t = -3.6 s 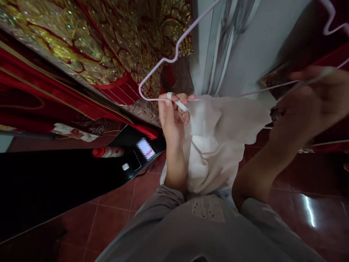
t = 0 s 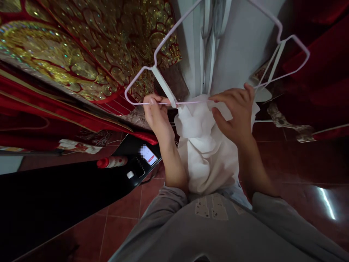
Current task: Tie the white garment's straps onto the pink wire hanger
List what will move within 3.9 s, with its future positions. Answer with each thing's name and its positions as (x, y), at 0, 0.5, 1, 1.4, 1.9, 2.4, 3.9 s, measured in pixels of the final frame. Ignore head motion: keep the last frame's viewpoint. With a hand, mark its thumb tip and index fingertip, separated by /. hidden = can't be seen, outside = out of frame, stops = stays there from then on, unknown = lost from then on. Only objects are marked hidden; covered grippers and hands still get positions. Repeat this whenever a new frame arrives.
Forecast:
pink wire hanger: (218, 49) (220, 52) (223, 51) (227, 51) (215, 47) (220, 46) (218, 53)
left hand: (153, 96)/(160, 101) (171, 111)/(174, 110) (79, 94)/(126, 70) (116, 119)/(114, 100) (156, 104)/(166, 104) (159, 104)/(168, 106) (169, 102)/(169, 102)
right hand: (214, 108)/(210, 101) (215, 111)/(211, 102) (216, 111)/(213, 100) (216, 110)/(212, 99) (220, 110)/(217, 98) (278, 90)/(285, 82) (235, 85)/(227, 82)

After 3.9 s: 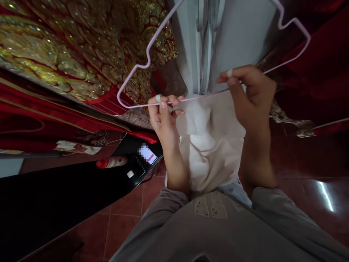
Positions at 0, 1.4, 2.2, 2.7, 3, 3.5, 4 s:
pink wire hanger: (214, 47) (222, 44) (216, 43) (216, 44) (211, 49) (216, 47) (220, 44)
left hand: (164, 100)/(165, 100) (130, 81)/(131, 82) (146, 90)/(158, 107) (150, 90)/(162, 108) (151, 95)/(160, 103) (168, 111)/(176, 116) (88, 91)/(107, 75)
right hand: (232, 81)/(224, 78) (232, 92)/(223, 91) (306, 45)/(317, 26) (275, 53)/(301, 30) (217, 103)/(209, 101) (210, 100)/(208, 98) (215, 98)/(211, 98)

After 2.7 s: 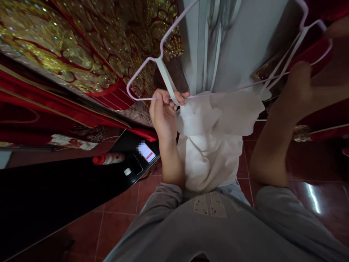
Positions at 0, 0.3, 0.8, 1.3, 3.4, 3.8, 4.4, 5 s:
pink wire hanger: (230, 42) (225, 47) (229, 46) (233, 43) (235, 42) (241, 45) (237, 42) (237, 42)
left hand: (158, 86)/(168, 105) (159, 91)/(166, 99) (177, 108)/(183, 113) (94, 82)/(115, 67) (161, 95)/(172, 103) (161, 93)/(172, 103) (134, 101)/(124, 89) (133, 94)/(122, 84)
right hand: (286, 55)/(315, 34) (224, 103)/(217, 100) (217, 99)/(215, 97) (222, 97)/(218, 98) unknown

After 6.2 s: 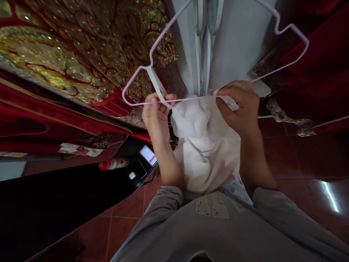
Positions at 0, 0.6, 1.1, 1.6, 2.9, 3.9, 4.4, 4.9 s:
white garment with straps: (207, 142) (215, 135) (210, 137) (207, 140) (204, 143) (210, 139) (209, 137) (210, 140)
left hand: (150, 92)/(161, 97) (159, 92)/(166, 100) (158, 92)/(167, 100) (173, 107)/(176, 105) (157, 103)/(166, 105) (159, 100)/(169, 108) stops
right hand: (217, 99)/(211, 100) (297, 53)/(316, 34) (277, 57)/(288, 33) (212, 104)/(205, 100) (212, 107)/(204, 102) (255, 88)/(259, 89) unknown

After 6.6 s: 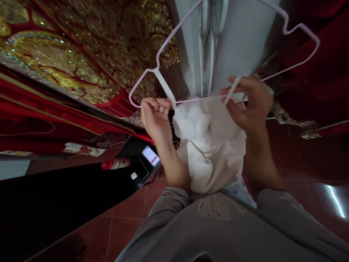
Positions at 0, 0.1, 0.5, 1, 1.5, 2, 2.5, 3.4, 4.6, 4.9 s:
pink wire hanger: (224, 48) (220, 48) (219, 47) (223, 50) (216, 56) (216, 55) (220, 53) (219, 53) (225, 51) (220, 51)
left hand: (137, 95)/(154, 107) (136, 95)/(152, 108) (135, 94)/(151, 108) (142, 95)/(154, 108) (176, 111)/(181, 108) (100, 90)/(132, 71) (139, 113)/(132, 104) (166, 102)/(171, 107) (168, 101)/(173, 107) (166, 103)/(170, 104)
right hand: (222, 99)/(233, 82) (249, 89)/(274, 65) (281, 59)/(303, 34) unknown

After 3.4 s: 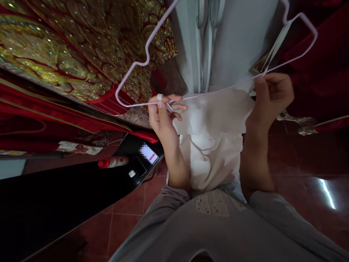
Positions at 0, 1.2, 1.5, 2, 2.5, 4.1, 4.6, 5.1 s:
pink wire hanger: (216, 44) (223, 41) (217, 41) (218, 43) (217, 39) (211, 41) (212, 42) (222, 39)
left hand: (160, 98)/(166, 104) (162, 97)/(169, 103) (161, 99)/(164, 100) (125, 108)/(116, 98) (149, 80)/(133, 68) (151, 93)/(151, 97) (153, 94)/(154, 98) (157, 94)/(157, 98)

